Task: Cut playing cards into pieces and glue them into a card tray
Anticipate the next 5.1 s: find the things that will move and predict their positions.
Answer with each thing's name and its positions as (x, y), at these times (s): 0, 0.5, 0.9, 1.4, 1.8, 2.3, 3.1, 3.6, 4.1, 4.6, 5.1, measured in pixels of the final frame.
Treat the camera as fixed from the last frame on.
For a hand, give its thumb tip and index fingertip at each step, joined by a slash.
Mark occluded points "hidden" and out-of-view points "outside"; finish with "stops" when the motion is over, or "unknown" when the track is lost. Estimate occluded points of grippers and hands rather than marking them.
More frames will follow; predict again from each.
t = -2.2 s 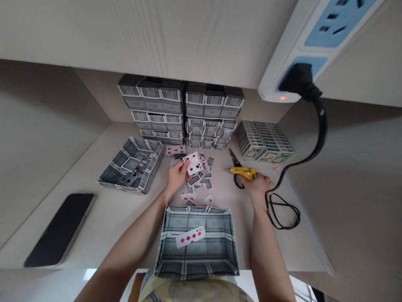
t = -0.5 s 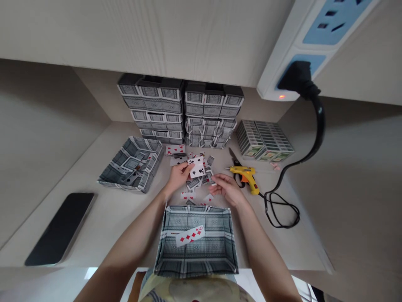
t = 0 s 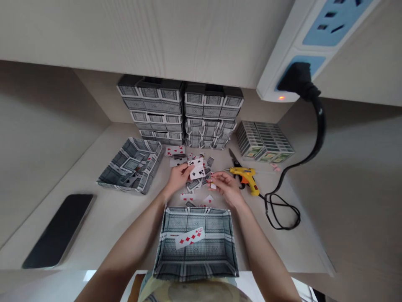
half playing card with black pips: (197, 169) (198, 171) (199, 175) (200, 178) (200, 180) (201, 181) (199, 187) (200, 186) (199, 184) (198, 180) (178, 161)
narrow face-card strip: (212, 182) (209, 179) (207, 181) (206, 179) (206, 180) (206, 180) (208, 180) (208, 180) (208, 177) (206, 174) (182, 150)
left hand: (194, 167)/(191, 175) (195, 169)/(191, 177) (197, 171)/(190, 178) (198, 172)/(189, 179) (198, 174)/(189, 181) (199, 177)/(195, 182) (204, 182)/(204, 180) (205, 181)/(203, 183) (204, 178)/(201, 183) (202, 174)/(199, 180) (179, 156)/(180, 160)

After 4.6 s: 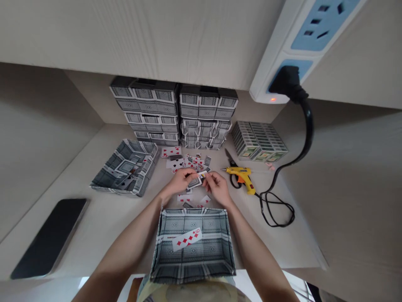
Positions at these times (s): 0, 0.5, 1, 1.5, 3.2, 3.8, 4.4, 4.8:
yellow hot glue gun: (241, 174) (241, 174) (241, 174) (241, 174) hidden (225, 170) stops
half playing card with black pips: (195, 181) (174, 163) (106, 161) (124, 168) hidden hidden hidden hidden
narrow face-card strip: (203, 174) (179, 152) (107, 142) (130, 157) hidden hidden hidden hidden
half playing card with spades: (175, 164) (175, 164) (175, 164) (175, 164) (191, 171) (199, 174) stops
left hand: (198, 175)/(196, 181) (175, 158)/(176, 161) (100, 152)/(102, 151) (126, 162)/(119, 159) (190, 168)/(189, 164) (196, 172)/(191, 176) stops

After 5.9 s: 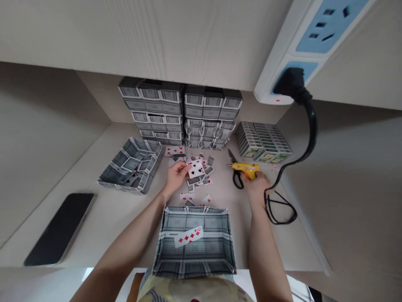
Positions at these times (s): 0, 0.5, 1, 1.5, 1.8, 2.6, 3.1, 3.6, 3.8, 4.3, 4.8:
half playing card with spades: (196, 169) (195, 167) (193, 165) (191, 163) (192, 165) (199, 176) (200, 179) (198, 182) (198, 184) stops
left hand: (192, 167)/(188, 170) (190, 165)/(187, 169) (189, 164)/(186, 167) (187, 163)/(185, 165) (189, 164)/(186, 166) (196, 171)/(195, 171) (196, 176)/(200, 173) (202, 176)/(202, 175) (203, 178)/(202, 178) (205, 182)/(202, 185) (204, 180)/(198, 184)
right hand: (244, 173)/(253, 174) (238, 170)/(247, 171) (198, 185)/(198, 179) (206, 183)/(206, 178) (211, 177)/(213, 171) (213, 175)/(216, 177) (213, 175)/(216, 177) (210, 176)/(212, 179) stops

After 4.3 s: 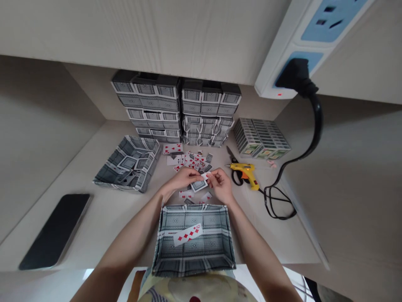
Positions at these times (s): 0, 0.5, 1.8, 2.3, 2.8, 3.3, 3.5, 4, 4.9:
half playing card with spades: (199, 185) (198, 184) (197, 181) (185, 168) (126, 159) hidden hidden hidden hidden
card strip with red pips: (206, 177) (205, 177) (204, 174) (190, 159) (130, 148) hidden hidden hidden hidden
left hand: (204, 179)/(200, 183) (203, 178)/(197, 182) (198, 176)/(195, 180) (185, 162)/(182, 167) (126, 157)/(122, 156) (155, 153)/(151, 148) (175, 158)/(176, 155) (174, 156)/(177, 154) (187, 164)/(183, 151)
right hand: (208, 174)/(210, 178) (207, 174)/(208, 177) (216, 170)/(215, 177) (215, 172)/(215, 179) (209, 176)/(209, 183) (206, 178)/(206, 184) (217, 174)/(215, 179) (244, 168)/(251, 171) (241, 173)/(244, 172)

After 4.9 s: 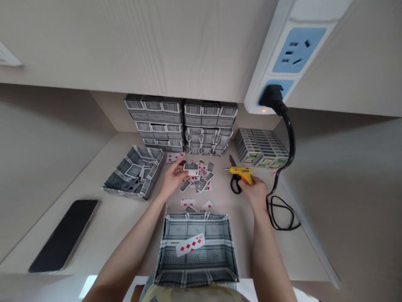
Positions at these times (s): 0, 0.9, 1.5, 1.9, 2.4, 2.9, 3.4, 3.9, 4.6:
yellow hot glue gun: (242, 173) (220, 176) (219, 176) (220, 176) (221, 176) (225, 175) (242, 176) stops
ace of spades card piece: (191, 171) (196, 180) (197, 180) (196, 179) (196, 178) (194, 178) (193, 175) stops
left hand: (189, 172)/(185, 160) (193, 176)/(191, 181) (194, 178)/(192, 183) (193, 177)/(192, 182) (193, 176)/(191, 181) (191, 176)/(190, 180) (190, 175)/(190, 177) stops
right hand: (242, 181)/(245, 180) (217, 183)/(225, 182) (217, 184)/(224, 184) (220, 185)/(224, 184) (221, 184)/(224, 183) (225, 184)/(228, 184) (238, 181)/(251, 177) (209, 190)/(204, 183) (209, 188)/(207, 187)

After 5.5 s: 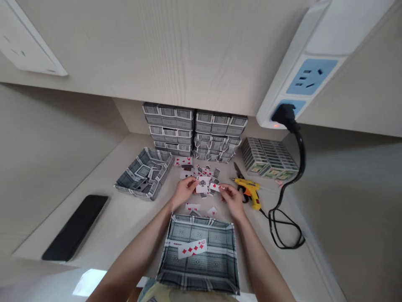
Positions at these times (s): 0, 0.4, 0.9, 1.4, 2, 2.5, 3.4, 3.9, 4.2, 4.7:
ace of spades card piece: (203, 185) (204, 187) (205, 189) (204, 191) (201, 191) (202, 198) (204, 199) (198, 186) (190, 178) (141, 167)
card strip with a red heart: (215, 187) (212, 190) (212, 188) (211, 189) (210, 189) (210, 191) (212, 189) (202, 174) (193, 164) (145, 154)
left hand: (200, 182)/(198, 185) (201, 184)/(200, 187) (202, 186)/(201, 188) (202, 187)/(203, 187) (203, 188)/(203, 185) (207, 193)/(207, 193) (209, 193)/(203, 195) (200, 180)/(194, 184) (189, 172)/(185, 178) (142, 161)/(138, 164)
right hand: (220, 189)/(220, 188) (217, 190)/(215, 191) (217, 188)/(216, 191) (217, 190)/(217, 191) (214, 189)/(212, 190) (213, 191)/(212, 192) (218, 187)/(214, 191) (219, 187)/(214, 192) (216, 189)/(213, 193) (214, 191)/(213, 197)

